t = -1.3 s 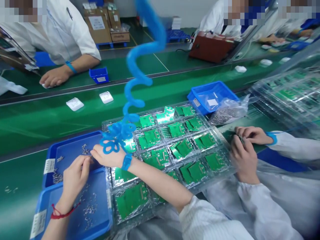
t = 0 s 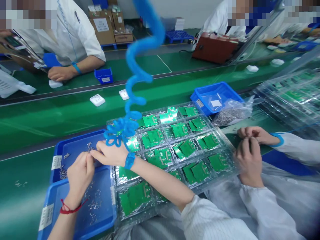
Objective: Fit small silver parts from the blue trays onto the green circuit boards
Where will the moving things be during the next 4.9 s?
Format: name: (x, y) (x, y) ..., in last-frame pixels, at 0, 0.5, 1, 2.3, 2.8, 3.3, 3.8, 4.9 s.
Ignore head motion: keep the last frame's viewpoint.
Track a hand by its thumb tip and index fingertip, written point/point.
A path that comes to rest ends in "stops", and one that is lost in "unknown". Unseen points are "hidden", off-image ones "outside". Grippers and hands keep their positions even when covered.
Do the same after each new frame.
left hand: (91, 155)/(92, 163) (94, 153)/(97, 163) (91, 155)/(94, 159) (92, 159)/(94, 154) (90, 158)/(88, 152) (91, 157)/(94, 158) (88, 158)/(92, 165) (79, 150)/(78, 152)
right hand: (92, 152)/(99, 152) (95, 147)/(100, 152) (91, 156)/(100, 157) (99, 151)/(103, 160) (93, 152)/(98, 161) (94, 156)/(99, 158) (96, 159)/(102, 162) (77, 155)/(79, 148)

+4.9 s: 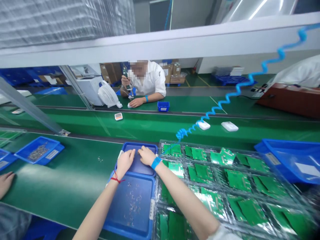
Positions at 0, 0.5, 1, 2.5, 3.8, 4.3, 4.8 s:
left hand: (136, 153)/(134, 154) (144, 152)/(144, 149) (140, 149)/(139, 150) (141, 153)/(140, 153) (146, 156)/(144, 151) (146, 155)/(147, 155) (147, 157)/(147, 160)
right hand: (136, 156)/(137, 151) (138, 150)/(138, 149) (138, 148)/(139, 148) (140, 151)/(141, 148) (143, 149)/(143, 150) (145, 152)/(145, 150) (147, 159)/(149, 158)

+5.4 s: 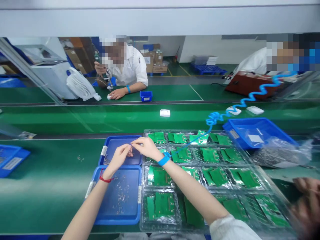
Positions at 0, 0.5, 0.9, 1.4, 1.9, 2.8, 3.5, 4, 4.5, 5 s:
small silver part: hidden (129, 153) (131, 166) (131, 170) (130, 149) hidden hidden hidden hidden hidden
left hand: (131, 145)/(132, 152) (127, 155)/(128, 160) (128, 167)/(129, 171) (129, 170)/(128, 170) (126, 150)/(125, 153) (126, 146)/(126, 142) (128, 152)/(127, 150) (124, 148)/(122, 147) (125, 142)/(123, 140) (125, 145)/(122, 142)
right hand: (133, 144)/(129, 145) (130, 152)/(128, 153) (135, 162)/(130, 164) (134, 165)/(131, 167) (132, 146)/(131, 149) (128, 148)/(130, 144) (125, 150)/(126, 147) (128, 156)/(129, 151) (127, 159)/(128, 153) (121, 157)/(122, 151)

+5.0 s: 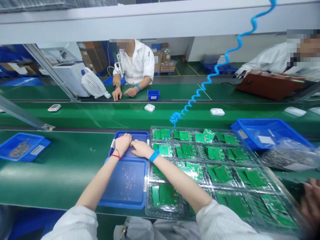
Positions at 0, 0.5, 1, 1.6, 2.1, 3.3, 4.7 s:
green circuit board: (165, 134) (165, 134) (166, 132) (166, 134) (169, 179) (175, 182) (145, 198)
small silver part: hidden hidden hidden hidden (199, 191) (177, 183) (145, 199)
left hand: (133, 139)/(130, 137) (154, 155)/(152, 155) (169, 133)/(166, 130) (166, 130)/(164, 129) (165, 172)/(162, 166) (170, 178)/(175, 176) (144, 201)/(148, 198)
right hand: (129, 149)/(130, 145) (152, 152)/(151, 154) (203, 178)/(194, 173) (195, 184)/(189, 179) (201, 190)/(196, 192) (179, 184)/(177, 186) (150, 202)/(145, 201)

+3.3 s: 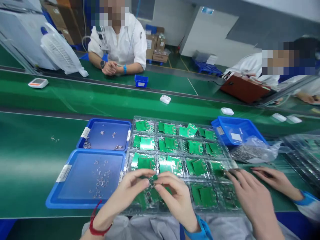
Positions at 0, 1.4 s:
green circuit board: (153, 181) (115, 201)
small silver part: (154, 182) (115, 203)
left hand: (148, 177)/(153, 172) (114, 203)/(120, 200)
right hand: (156, 183)/(154, 185) (121, 205)/(113, 206)

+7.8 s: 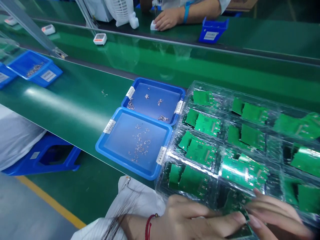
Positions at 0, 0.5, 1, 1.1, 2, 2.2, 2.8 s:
green circuit board: hidden hidden (238, 221) (214, 202) (202, 206) stops

